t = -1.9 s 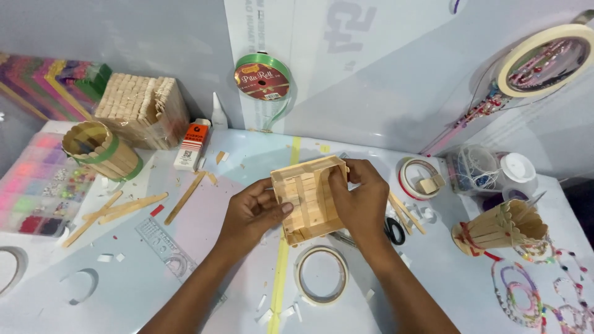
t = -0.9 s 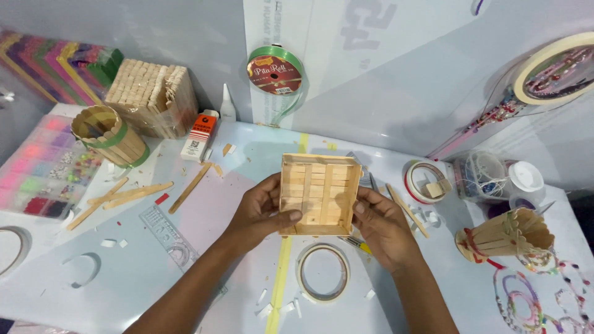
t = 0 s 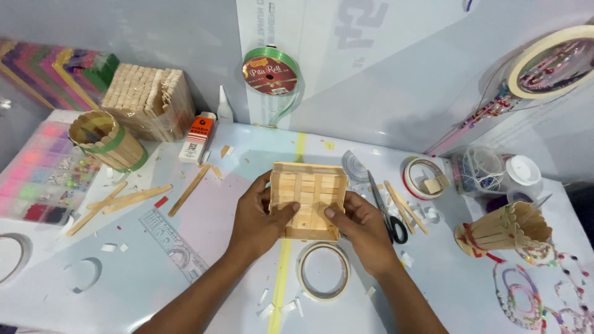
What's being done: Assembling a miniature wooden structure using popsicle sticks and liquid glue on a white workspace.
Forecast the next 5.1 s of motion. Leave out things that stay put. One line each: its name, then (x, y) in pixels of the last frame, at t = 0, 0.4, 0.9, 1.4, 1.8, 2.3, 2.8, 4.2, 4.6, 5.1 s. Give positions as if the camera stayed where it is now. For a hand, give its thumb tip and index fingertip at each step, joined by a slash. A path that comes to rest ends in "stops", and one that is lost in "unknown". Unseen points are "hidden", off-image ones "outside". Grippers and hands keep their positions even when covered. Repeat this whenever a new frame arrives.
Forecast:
popsicle-stick box: (307, 200) (313, 206) (316, 210) (324, 208) (317, 199) (307, 184) (297, 187) (295, 187) (294, 187) (316, 172)
left hand: (299, 204)/(282, 170) (299, 210)/(289, 176) (304, 217)/(297, 181) (294, 210)/(296, 175) (285, 200)/(288, 170) (273, 197)/(282, 169) (275, 188)/(281, 187) (276, 186)/(271, 205) (277, 185)/(259, 208) (282, 192)/(287, 173)
right hand: (328, 210)/(324, 194) (326, 213)/(323, 194) (324, 215)/(329, 196) (331, 212)/(337, 192) (338, 204)/(339, 187) (341, 212)/(344, 185) (325, 221)/(336, 190) (320, 226)/(337, 195) (320, 227)/(338, 196) (360, 197)/(354, 179)

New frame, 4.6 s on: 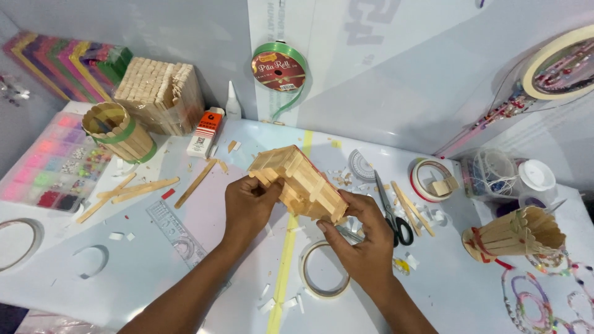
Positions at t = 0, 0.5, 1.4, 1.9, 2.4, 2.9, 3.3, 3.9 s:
popsicle-stick box: (298, 183) (321, 168) (324, 171) (294, 145) (290, 141) (297, 147) (318, 163) (330, 176)
yellow and clear craft knife: (355, 238) (355, 238) (355, 238) (355, 238) (359, 238) (368, 216) (368, 197) (374, 201)
left hand: (282, 181)/(263, 203) (286, 186)/(292, 168) (306, 204)/(307, 177) (277, 188)/(270, 164) (280, 183)/(265, 181) (283, 186)/(279, 164) (301, 198)/(297, 166) (309, 208)/(308, 174)
right hand: (323, 223)/(342, 192) (365, 194)/(360, 177) (303, 222)/(310, 202) (373, 204)/(371, 194) (363, 250)/(363, 239) (383, 226)/(368, 205) (362, 201)/(351, 199) (358, 207)/(341, 199)

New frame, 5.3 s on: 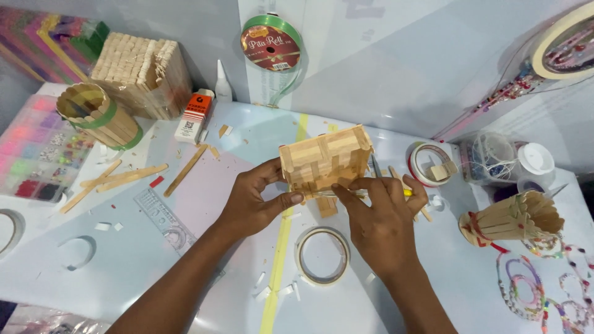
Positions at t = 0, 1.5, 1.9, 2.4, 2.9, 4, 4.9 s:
popsicle-stick box: (326, 161) (304, 143) (308, 146) (317, 152) (318, 151) (316, 144) (330, 162)
yellow and clear craft knife: (376, 192) (379, 185) (376, 177) (374, 176) (368, 173) (412, 167) (328, 198)
left hand: (302, 195)/(299, 156) (272, 159)/(277, 142) (275, 160)/(281, 145) (294, 178)/(292, 147) (294, 203)/(292, 153) (289, 197)/(285, 165) (298, 202)/(298, 171)
right hand: (352, 197)/(337, 189) (374, 186)/(379, 175) (369, 180)/(363, 179) (365, 185)/(360, 175) (357, 182)/(353, 166) (424, 173)/(403, 154) (332, 208)/(332, 196)

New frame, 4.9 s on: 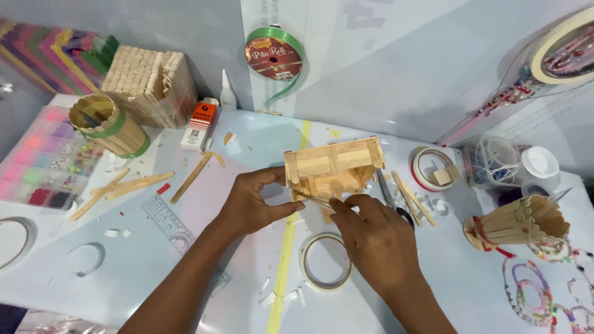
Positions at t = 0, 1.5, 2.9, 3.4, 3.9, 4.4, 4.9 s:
popsicle-stick box: (333, 168) (289, 165) stops
yellow and clear craft knife: (331, 204) (314, 215) (292, 211) (302, 211) (295, 214) (303, 223) (319, 243)
left hand: (302, 208)/(301, 177) (265, 193)/(261, 150) (263, 189)/(267, 162) (263, 189)/(267, 162) (260, 190)/(265, 164) (258, 192)/(262, 160) (278, 237)/(280, 214)
right hand: (335, 214)/(335, 202) (320, 229)/(316, 208) (300, 222)/(289, 207) (312, 221)/(302, 206) (305, 222)/(294, 207) (313, 229)/(302, 217) (325, 253)/(309, 246)

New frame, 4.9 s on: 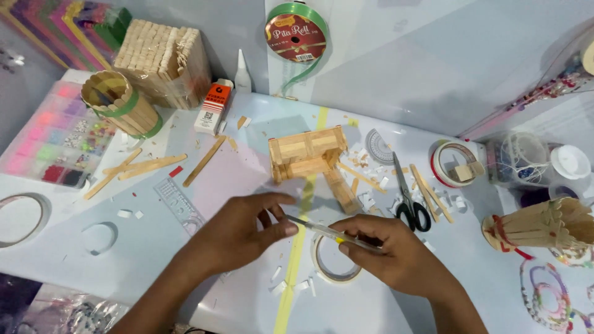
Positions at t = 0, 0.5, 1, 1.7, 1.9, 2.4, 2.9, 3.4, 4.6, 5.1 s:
yellow and clear craft knife: (336, 236) (346, 232) (344, 202) (350, 209) (321, 210) (293, 204) (290, 204) (288, 204) (333, 187) (330, 187)
small flat popsicle-stick panel: (342, 191) (342, 191) (340, 186) (346, 179) stops
left hand: (294, 227)/(296, 204) (264, 211)/(262, 212) (273, 181)/(275, 146) (270, 188)/(272, 156) (272, 189)/(274, 154) (276, 184)/(280, 157) stops
right hand: (342, 247)/(325, 238) (356, 241)/(346, 240) (343, 208)/(356, 204) (359, 227)/(352, 208) (328, 226)/(323, 205) (296, 223)/(299, 196) (292, 224)/(296, 197) (291, 225)/(295, 197) (338, 206)/(339, 184) (335, 207)/(336, 184)

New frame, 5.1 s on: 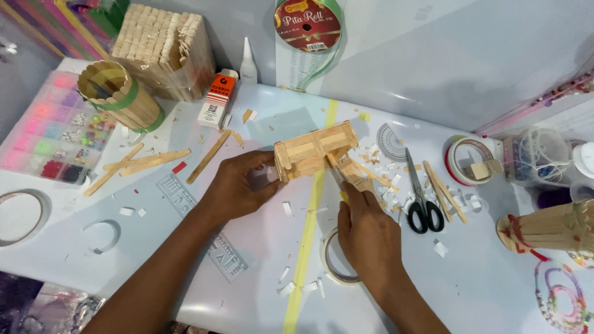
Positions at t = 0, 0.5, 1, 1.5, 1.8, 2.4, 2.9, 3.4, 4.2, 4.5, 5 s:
popsicle-stick box: (315, 151) (314, 152) (317, 153) (317, 153) (317, 152) (317, 153) (304, 146) (311, 155) (279, 115) (280, 120) (302, 141)
yellow and clear craft knife: (341, 186) (349, 196) (341, 181) (341, 181) (343, 184) (349, 199) (364, 227) (362, 211) (367, 193) (363, 192) (368, 182)
left hand: (285, 185)/(287, 156) (284, 185)/(284, 156) (285, 187)/(286, 156) (284, 185)/(286, 156) (283, 185)/(286, 157) (284, 186)/(285, 156) (281, 183)/(276, 151) (280, 183)/(279, 152) (270, 168)/(257, 163) (269, 165)/(262, 155) (269, 179)/(279, 157)
right hand: (346, 206)/(346, 183) (358, 218)/(353, 196) (355, 201)/(347, 181) (358, 204)/(349, 182) (356, 212)/(353, 193) (362, 223)/(358, 205) (377, 243)/(363, 221) (380, 220)/(364, 206) (371, 201)/(370, 209) (372, 200)/(367, 209) (374, 193)/(375, 187)

